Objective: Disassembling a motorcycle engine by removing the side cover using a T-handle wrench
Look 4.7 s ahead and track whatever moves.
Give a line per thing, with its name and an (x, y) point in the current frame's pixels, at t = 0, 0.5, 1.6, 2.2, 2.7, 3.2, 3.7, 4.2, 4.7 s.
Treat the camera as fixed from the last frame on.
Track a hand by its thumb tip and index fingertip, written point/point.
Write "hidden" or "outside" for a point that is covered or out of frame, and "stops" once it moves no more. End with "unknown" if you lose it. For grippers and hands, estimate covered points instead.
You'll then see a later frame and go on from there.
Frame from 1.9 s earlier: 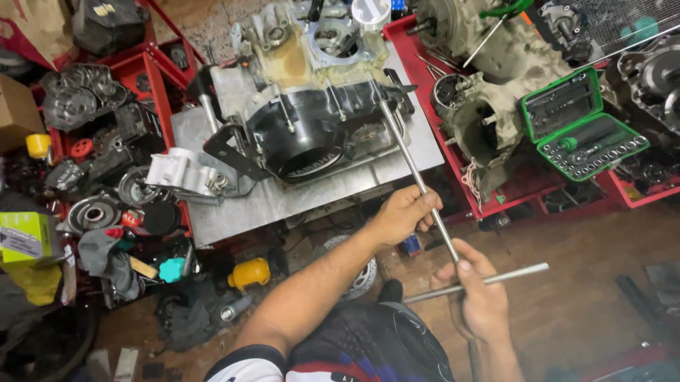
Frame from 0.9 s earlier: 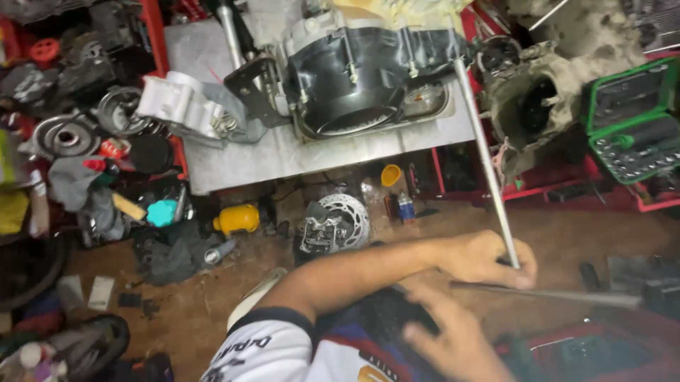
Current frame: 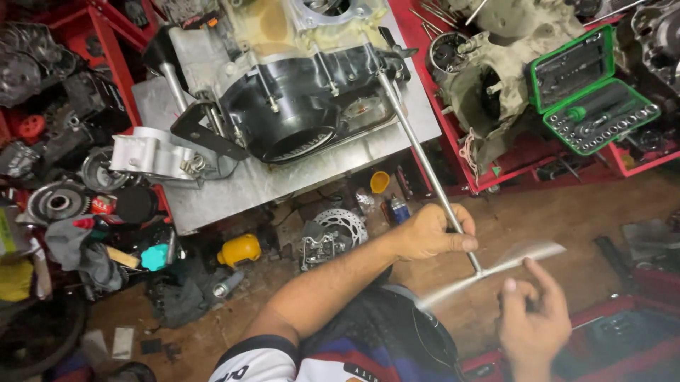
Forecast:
steel T-handle wrench: (431, 176) (437, 178) (426, 179) (443, 177) (446, 168) (443, 165) (457, 169) (443, 167) (443, 173)
left hand: (475, 245)/(472, 236) (481, 239)/(476, 236) (459, 205)/(457, 212) (466, 192)/(463, 204) (473, 189)/(472, 203) (491, 261)/(471, 262) (488, 227)/(491, 216) (491, 230)/(485, 226) (479, 218)/(471, 212)
right hand: (504, 285)/(515, 272) (466, 311)/(465, 284) (472, 285)/(472, 274) (493, 266)/(486, 258) (485, 255)/(486, 240) (556, 201)/(549, 223) (448, 286)/(461, 283) (489, 277)/(491, 270) (466, 303)/(467, 291)

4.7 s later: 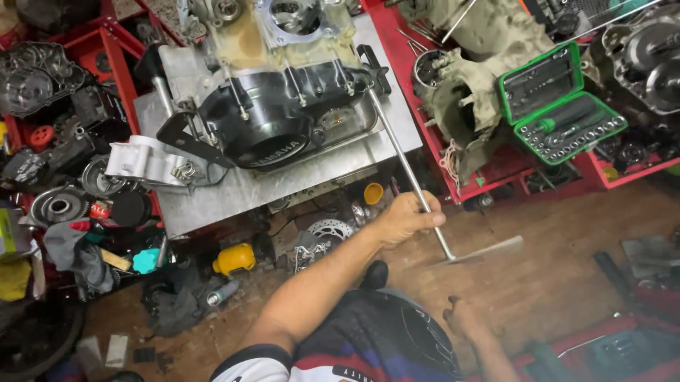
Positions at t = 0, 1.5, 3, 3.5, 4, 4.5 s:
steel T-handle wrench: (411, 176) (402, 186) (360, 195) (358, 191) (357, 193) (360, 197)
left hand: (444, 220)/(438, 215) (413, 188)/(413, 202) (369, 204)/(372, 212) (389, 261)/(386, 258) (390, 252)/(385, 267) (390, 255)/(395, 253)
right hand: (449, 311)/(451, 299) (445, 271)/(451, 262) (405, 260)/(410, 243) (399, 255)/(415, 231) (433, 226)/(426, 245) (345, 298)/(345, 278)

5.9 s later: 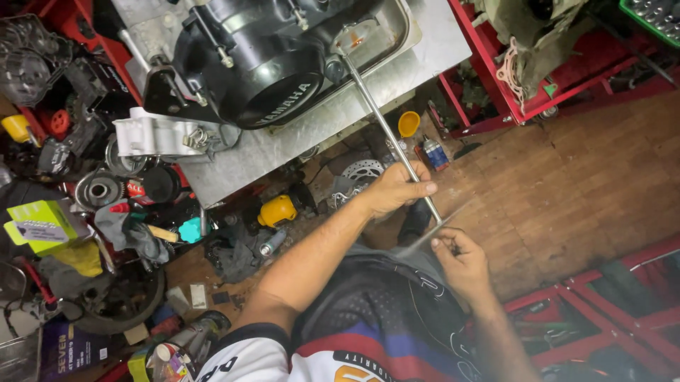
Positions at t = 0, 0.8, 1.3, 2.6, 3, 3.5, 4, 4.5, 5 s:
steel T-handle wrench: (391, 138) (392, 143) (373, 167) (358, 160) (361, 164) (362, 170) (361, 170) (365, 171) (364, 174)
left hand: (437, 187)/(429, 185) (433, 185)/(424, 183) (409, 202)/(404, 200) (398, 220)/(395, 239) (402, 220)/(395, 237) (395, 218)/(398, 215) (393, 211)/(388, 206) (397, 197)/(391, 194) (384, 183)/(383, 193)
right hand: (430, 240)/(430, 233) (433, 239)/(459, 211) (413, 238)/(411, 222) (463, 183)/(425, 188) (434, 192)/(435, 221) (353, 273)/(350, 253) (448, 263)/(448, 258) (433, 254)/(443, 238) (420, 250)/(427, 244)

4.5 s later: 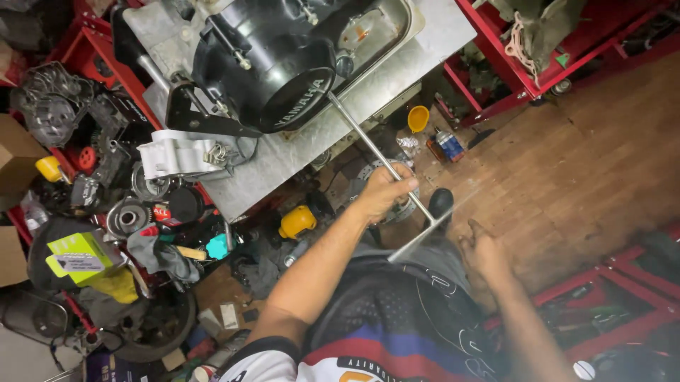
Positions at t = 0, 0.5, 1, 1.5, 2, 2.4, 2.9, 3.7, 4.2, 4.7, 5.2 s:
steel T-handle wrench: (382, 158) (381, 162) (370, 174) (353, 175) (352, 175) (351, 170) (345, 175) (346, 182) (337, 180) (338, 183) (349, 184)
left hand: (418, 179)/(411, 178) (403, 168)/(404, 178) (390, 179)/(398, 191) (371, 178)/(377, 194) (390, 244)/(389, 246) (392, 254)/(387, 253) (386, 252)/(385, 251) (387, 238)/(390, 229) (372, 230)/(376, 220) (364, 211)/(371, 212) (369, 202)/(379, 212)
right hand: (461, 238)/(469, 220) (449, 233)/(454, 226) (429, 233)/(423, 222) (404, 233)/(397, 227) (396, 234)/(398, 237) (427, 177)/(411, 184) (443, 175)/(436, 185) (416, 255)/(417, 250) (427, 270)/(438, 255) (401, 281)/(411, 258) (405, 264)/(399, 240)

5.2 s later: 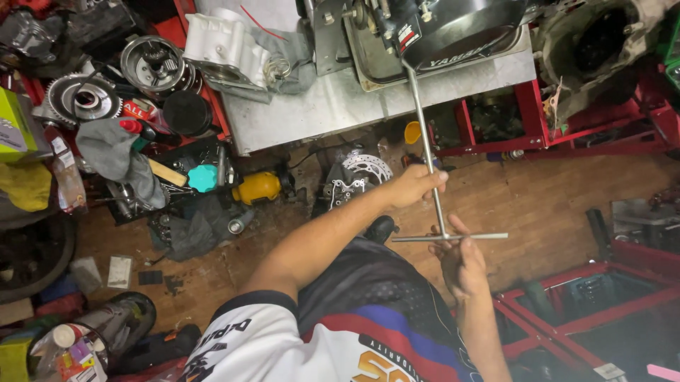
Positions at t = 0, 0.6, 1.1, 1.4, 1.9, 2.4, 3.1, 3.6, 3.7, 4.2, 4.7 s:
steel T-handle wrench: (427, 152) (409, 134) (414, 139) (420, 138) (418, 134) (413, 131) (417, 133) (417, 138) (415, 139) (416, 142) (410, 139)
left hand: (445, 173)/(444, 186) (431, 148)/(427, 167) (436, 161)/(431, 181) (443, 156)/(439, 176) (453, 179)/(447, 197) (453, 221)/(430, 229) (452, 218)/(449, 214) (446, 206)/(441, 199) (446, 204)/(441, 196) (442, 197)/(440, 193) (435, 177)/(430, 191)
right hand: (464, 237)/(451, 217) (431, 208)/(430, 196) (436, 218)/(433, 206) (448, 210)/(438, 200) (440, 202)/(445, 181) (511, 171)/(498, 183) (448, 231)/(450, 215) (436, 263)/(440, 261) (436, 260)/(443, 252) (456, 271)/(464, 254) (443, 244)/(443, 232)

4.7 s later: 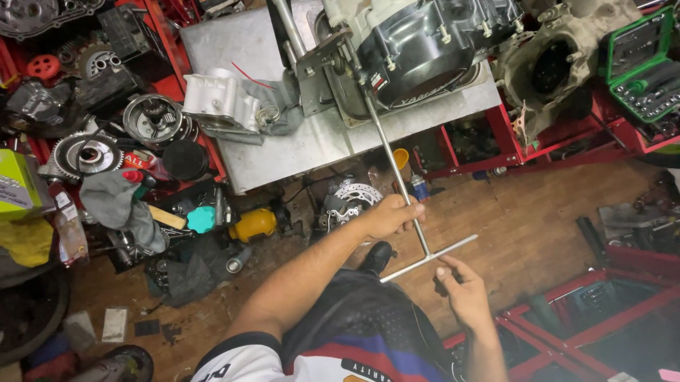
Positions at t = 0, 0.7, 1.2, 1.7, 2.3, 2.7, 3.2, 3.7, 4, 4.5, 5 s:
steel T-handle wrench: (397, 174) (397, 176) (401, 167) (400, 169) (406, 170) (409, 160) (406, 192) (413, 184) (408, 179) (382, 187) (407, 181)
left hand: (424, 207)/(422, 221) (424, 214)/(424, 229) (431, 206)/(433, 216) (447, 263)/(426, 275) (453, 241)/(451, 241) (452, 236)/(449, 227) (438, 222)/(434, 230) (453, 227)/(445, 235) (449, 219)/(441, 233) (439, 239)/(433, 243) (460, 254)/(446, 259)
right hand: (440, 270)/(439, 258) (443, 267)/(440, 257) (451, 254)/(454, 233) (519, 208)/(508, 228) (396, 303)/(386, 277) (427, 288)/(427, 280) (425, 294)/(426, 291) (444, 277)/(444, 265) (455, 291)/(472, 260) (420, 294)/(419, 270) (432, 303)/(439, 280)

